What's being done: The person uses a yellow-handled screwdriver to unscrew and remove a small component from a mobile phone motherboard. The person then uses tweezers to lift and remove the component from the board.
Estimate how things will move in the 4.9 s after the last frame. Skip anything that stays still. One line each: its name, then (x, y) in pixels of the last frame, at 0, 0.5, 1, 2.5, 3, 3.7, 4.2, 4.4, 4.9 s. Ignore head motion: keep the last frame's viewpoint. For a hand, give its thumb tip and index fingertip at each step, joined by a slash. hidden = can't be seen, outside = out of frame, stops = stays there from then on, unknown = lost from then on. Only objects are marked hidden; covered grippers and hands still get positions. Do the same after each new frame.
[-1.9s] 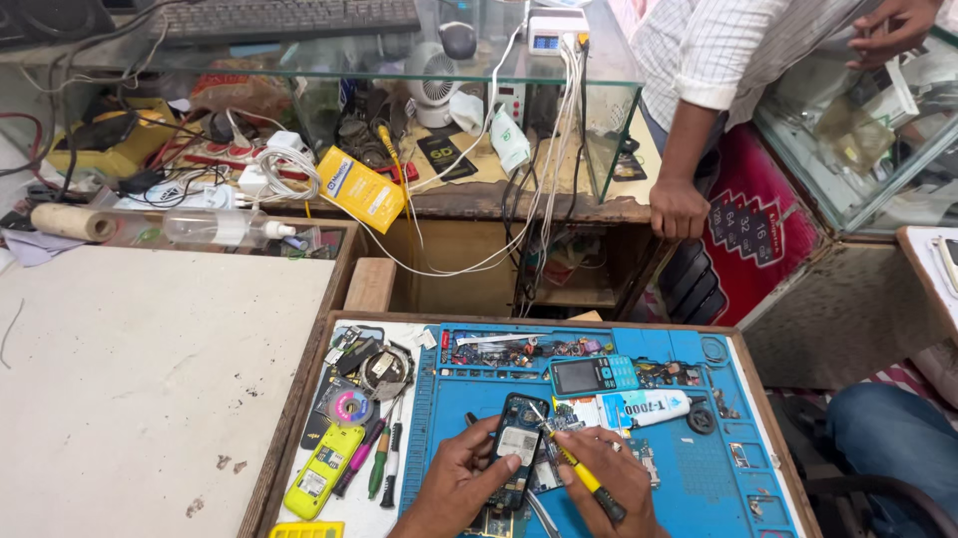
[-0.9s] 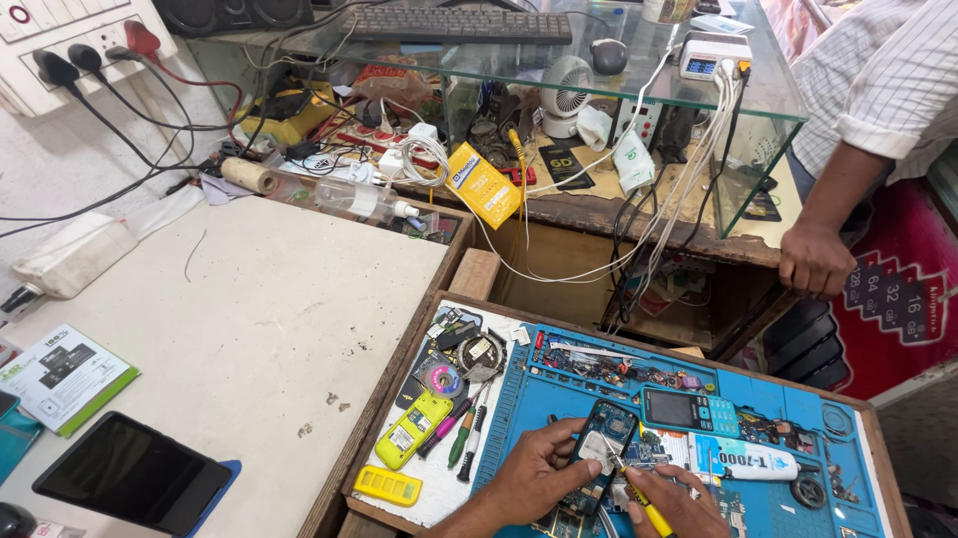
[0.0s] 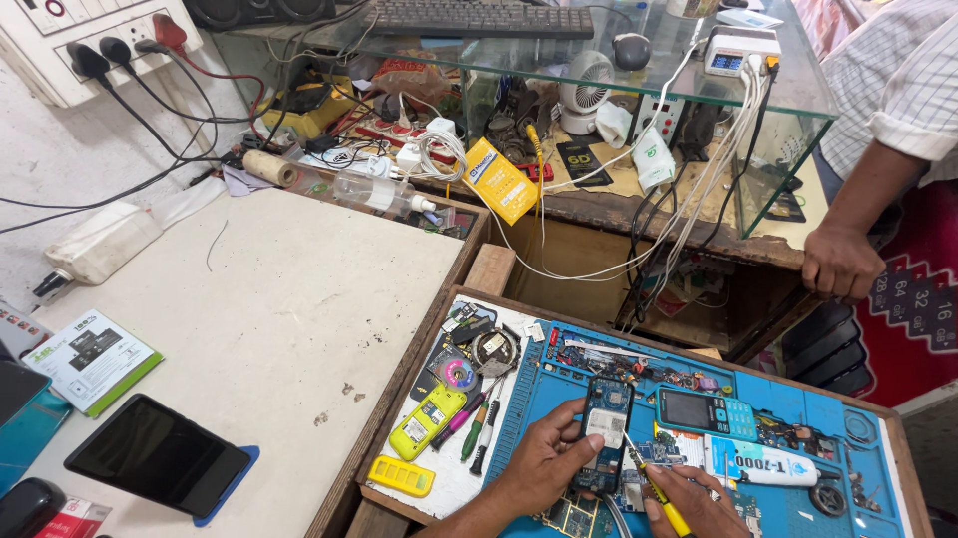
opened black mobile phone with exposed board: (603, 433) (613, 450) (617, 450) (616, 450) (614, 443) (617, 445) (616, 448) (618, 448) (624, 462)
yellow-handled screwdriver: (665, 504) (666, 522) (675, 507) (683, 499) (678, 504) (682, 505) stops
left hand: (596, 442)/(604, 407) (602, 461)/(611, 424) (603, 458)/(615, 425) (605, 455)/(616, 422) (605, 450)/(619, 422) (606, 454)/(617, 424) (606, 454)/(618, 427) (607, 453)/(619, 425) (612, 467)/(627, 436)
right hand: (650, 498)/(652, 468) (647, 518)/(653, 481) (660, 502)/(662, 470) (668, 496)/(678, 461) (661, 501)/(666, 469) (667, 501)/(673, 466) stops

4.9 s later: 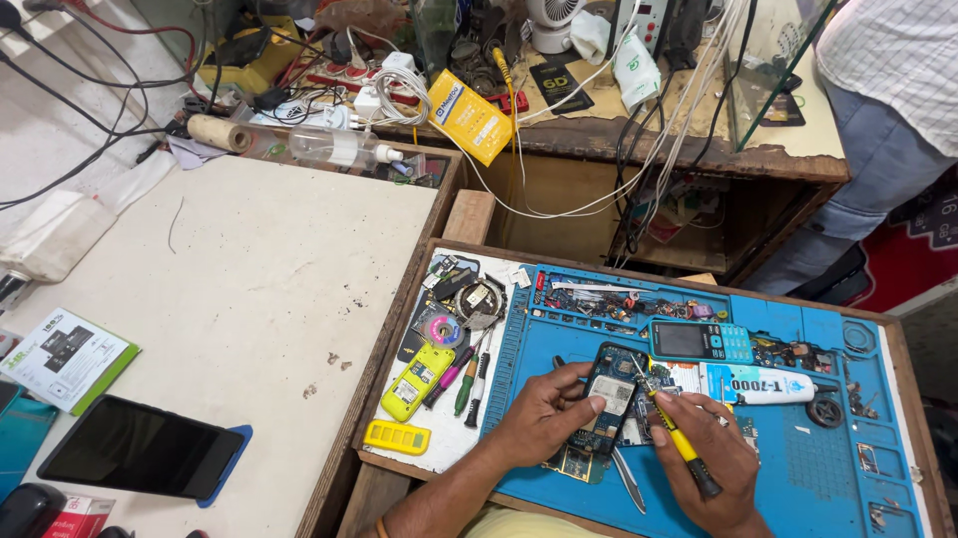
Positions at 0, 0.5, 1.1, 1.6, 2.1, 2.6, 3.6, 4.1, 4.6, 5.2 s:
opened black mobile phone with exposed board: (609, 398) (607, 398) (607, 395) (589, 369) (602, 387) (600, 388) (601, 390) (606, 396) stops
yellow-handled screwdriver: (675, 432) (668, 430) (670, 427) (677, 428) (672, 429) (667, 433) (667, 434) (669, 433) (668, 429) (649, 449)
left hand: (598, 404)/(612, 371) (599, 403)/(611, 370) (598, 403)/(611, 364) (579, 372)/(587, 344) (591, 390)/(603, 363) (590, 391)/(602, 363) (590, 392)/(600, 364) (597, 401)/(608, 371) stops
right hand: (658, 427)/(664, 395) (651, 425)/(658, 395) (656, 423)/(661, 396) (660, 430)/(668, 397) (655, 431)/(663, 396) (649, 432)/(658, 400) (650, 432)/(657, 398) (651, 431)/(660, 398) (651, 428)/(661, 393) (634, 447)/(636, 412)

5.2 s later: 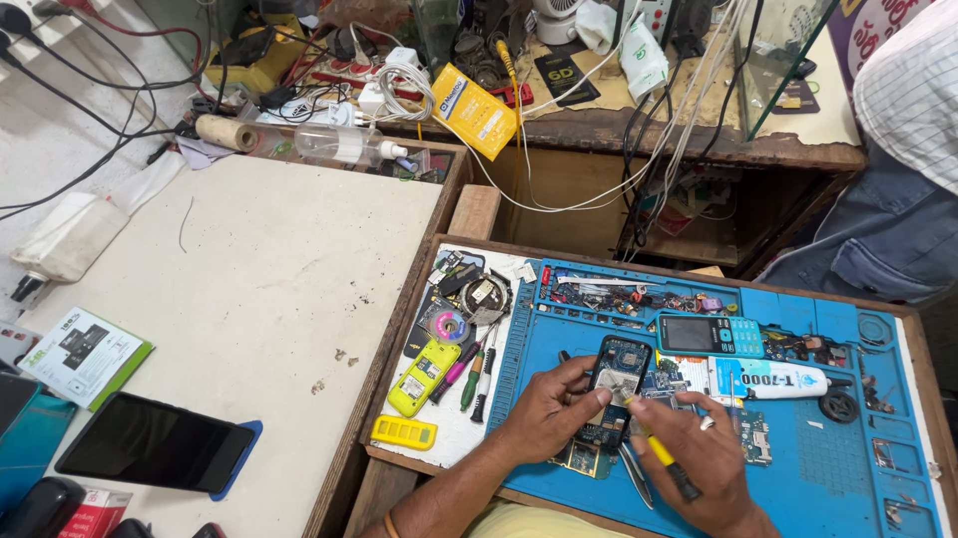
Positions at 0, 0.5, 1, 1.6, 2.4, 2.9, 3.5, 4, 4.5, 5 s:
opened black mobile phone with exposed board: (614, 392) (615, 391) (607, 384) (605, 381) (591, 366) (593, 369) (598, 373) (606, 369) (592, 348) (592, 348)
yellow-handled screwdriver: (654, 442) (665, 430) (670, 427) (672, 421) (693, 413) (670, 409) (662, 406) (667, 411) (665, 435) (656, 429)
left hand: (606, 395)/(617, 365) (606, 395)/(617, 365) (596, 384)/(609, 357) (597, 382)/(609, 354) (583, 371)/(587, 339) (584, 371)/(592, 345) (589, 376)/(592, 344) (599, 384)/(598, 336) (590, 374)/(579, 323) (588, 376)/(575, 321)
right hand: (640, 441)/(641, 405) (648, 433)/(651, 399) (651, 428)/(655, 392) (654, 423)/(659, 387) (671, 413)/(669, 392) (624, 440)/(648, 386) (622, 444)/(641, 385) (627, 441)/(644, 384) (648, 450)/(651, 399) (642, 437)/(641, 396)

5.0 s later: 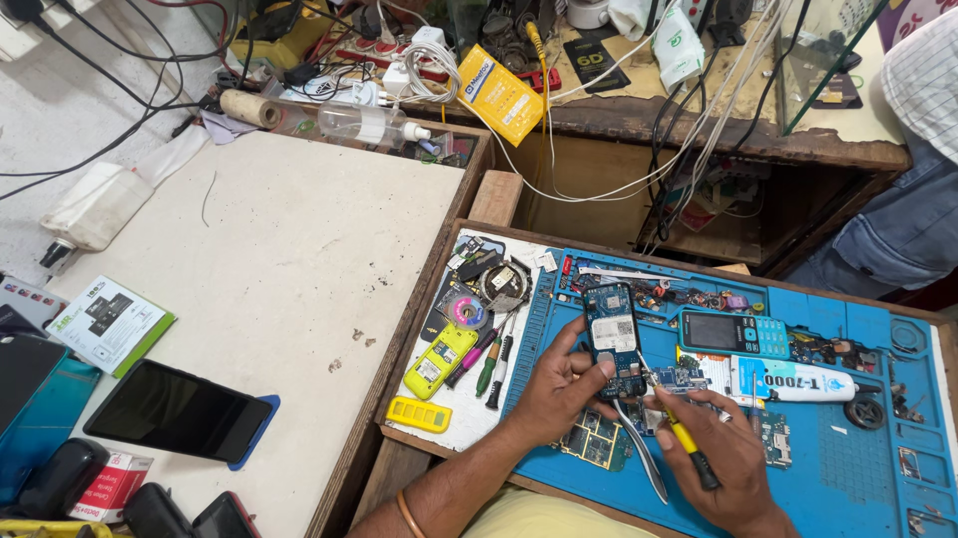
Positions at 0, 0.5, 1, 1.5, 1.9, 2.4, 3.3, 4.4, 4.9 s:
opened black mobile phone with exposed board: (614, 339) (612, 338) (607, 335) (592, 323) (592, 325) stops
yellow-handled screwdriver: (677, 424) (657, 434) (662, 426) stops
left hand: (609, 367)/(598, 311) (608, 364)/(600, 312) (606, 366)/(591, 313) (591, 352)/(566, 302) (593, 353)/(574, 302) (594, 354)/(578, 304) (594, 353)/(577, 303) (594, 354)/(579, 304) (598, 358)/(585, 308)
right hand: (661, 432)/(663, 390) (645, 439)/(643, 400) stops

